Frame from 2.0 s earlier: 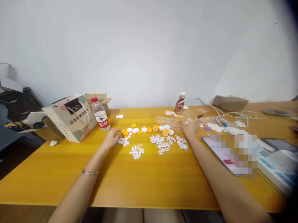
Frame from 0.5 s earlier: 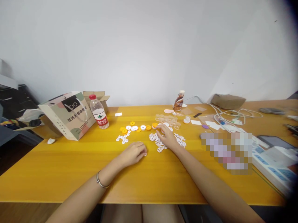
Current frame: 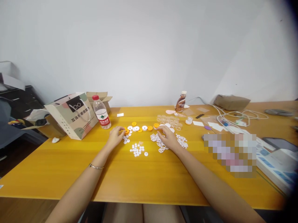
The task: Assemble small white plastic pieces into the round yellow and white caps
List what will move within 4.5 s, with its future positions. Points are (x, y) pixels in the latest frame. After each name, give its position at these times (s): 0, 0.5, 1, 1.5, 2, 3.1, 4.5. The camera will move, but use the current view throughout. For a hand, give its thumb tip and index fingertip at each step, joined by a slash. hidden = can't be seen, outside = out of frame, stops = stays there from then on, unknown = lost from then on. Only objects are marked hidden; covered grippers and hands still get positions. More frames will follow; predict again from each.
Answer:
round yellow cap: (127, 131) (127, 131) (139, 140) (145, 153) stops
left hand: (125, 131)/(125, 130) (127, 132)/(126, 132) (138, 142)/(138, 137) (144, 150)/(144, 145) (139, 142)/(140, 143) (139, 143)/(140, 144) (146, 153)/(146, 153)
right hand: (158, 132)/(156, 129) (158, 132)/(156, 129) (159, 132)/(156, 129) (158, 132)/(156, 130) (154, 136)/(153, 137) (149, 151)/(147, 147) (147, 156)/(146, 152)

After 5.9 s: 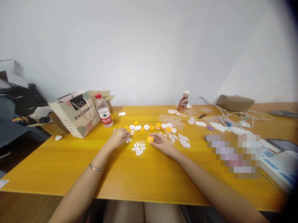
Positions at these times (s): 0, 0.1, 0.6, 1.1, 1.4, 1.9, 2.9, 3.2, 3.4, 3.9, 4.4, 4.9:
round yellow cap: (150, 139) (151, 140) (151, 139) (150, 140) (150, 140) (148, 143) (149, 141) (149, 141) (149, 141) (150, 141) (148, 143) (145, 146)
left hand: (129, 135)/(130, 136) (130, 136)/(131, 136) (134, 144)/(135, 145) (133, 147)/(134, 149) (131, 145)/(133, 147) (145, 145)/(144, 147) (135, 149)/(137, 149) (135, 150)/(136, 151) (133, 152)/(135, 151) (133, 147)/(134, 149) (142, 142)/(143, 141) (145, 142)/(146, 144)
right hand: (150, 143)/(150, 136) (151, 143)/(150, 136) (151, 143)/(150, 136) (151, 143)/(150, 136) (150, 144)/(149, 137) (148, 147)/(146, 139) (149, 146)/(148, 138) (149, 145)/(148, 137) (149, 144)/(148, 137) (150, 143)/(149, 137) (148, 145)/(146, 139) (146, 147)/(146, 141)

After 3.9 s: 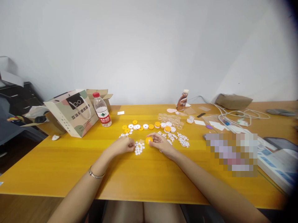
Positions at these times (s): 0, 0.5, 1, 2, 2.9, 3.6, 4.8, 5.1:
round yellow cap: (149, 141) (147, 142) (144, 145) (144, 143) (153, 135) (148, 142) stops
round white cap: (163, 125) (163, 125) (163, 125) (163, 125) (163, 125) (162, 121) (146, 139) (145, 140)
small white plastic piece: hidden (142, 141) (143, 144) (144, 143) (153, 135) (149, 142) hidden hidden
left hand: (132, 147)/(132, 149) (141, 141)/(142, 140) (144, 142)/(145, 143) (142, 139)/(143, 138) (149, 129)/(150, 127) (159, 123)/(160, 123) (146, 143)/(148, 135) (146, 144)/(147, 138)
right hand: (149, 143)/(148, 137) (147, 145)/(145, 138) (145, 147)/(145, 140) (146, 147)/(145, 139) (152, 137)/(154, 132) (149, 147)/(149, 139) (147, 144)/(149, 135) (147, 145)/(148, 139)

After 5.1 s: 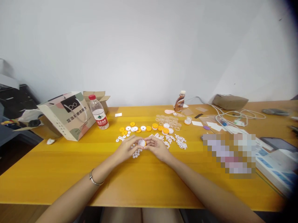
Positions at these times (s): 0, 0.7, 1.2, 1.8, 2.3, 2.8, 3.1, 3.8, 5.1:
round white cap: (142, 142) (141, 142) (141, 142) (141, 143) (142, 144) (142, 143) (143, 144) (142, 143) (144, 165)
right hand: (144, 148)/(145, 141) (144, 144)/(141, 137) (145, 143)/(141, 139) (145, 143)/(141, 139) (146, 144)/(142, 142) (146, 142)/(142, 142) (146, 142)/(142, 142) (146, 141)/(144, 141) (144, 143)/(141, 145)

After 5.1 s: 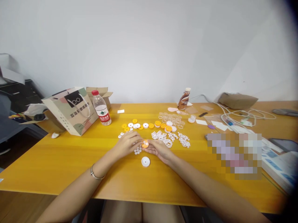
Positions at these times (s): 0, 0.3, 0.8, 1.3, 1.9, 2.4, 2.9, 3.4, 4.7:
round yellow cap: (145, 145) (144, 148) (144, 147) (145, 145) (145, 145) (146, 144) (145, 144) (144, 143) (147, 137)
round white cap: (146, 162) (146, 162) (146, 162) (146, 162) (146, 162) (146, 162) (146, 162) (146, 162) (141, 139)
left hand: (142, 143)/(143, 141) (141, 146)/(144, 145) (140, 148)/(143, 146) (140, 147)/(142, 147) (144, 146)/(143, 143) (143, 144)/(143, 144) (143, 143)/(143, 142) (142, 141)/(141, 141) (141, 142)/(141, 136)
right hand: (147, 140)/(143, 142) (144, 143)/(142, 146) (145, 143)/(142, 147) (146, 142)/(143, 143) (147, 140)/(143, 142) (144, 143)/(142, 142) (145, 142)/(142, 141) (145, 142)/(142, 141) (150, 136)/(148, 135)

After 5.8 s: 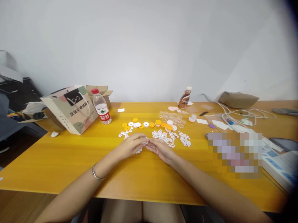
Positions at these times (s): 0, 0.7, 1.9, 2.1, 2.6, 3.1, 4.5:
round white cap: (145, 141) (145, 141) (153, 156) stops
white perforated plastic disc: hidden hidden hidden hidden (161, 130) (155, 132) (155, 132)
left hand: (144, 146)/(151, 140) (144, 145)/(149, 137) (150, 147)/(152, 141) (149, 141)/(153, 138) (153, 139)/(154, 137) (154, 138)/(155, 139) (151, 134)/(150, 134)
right hand: (149, 139)/(145, 139) (149, 138)/(145, 138) (175, 134)/(174, 134) (174, 134)/(173, 133) (161, 132)/(160, 132) (157, 133)/(157, 131) (155, 134)/(156, 135)

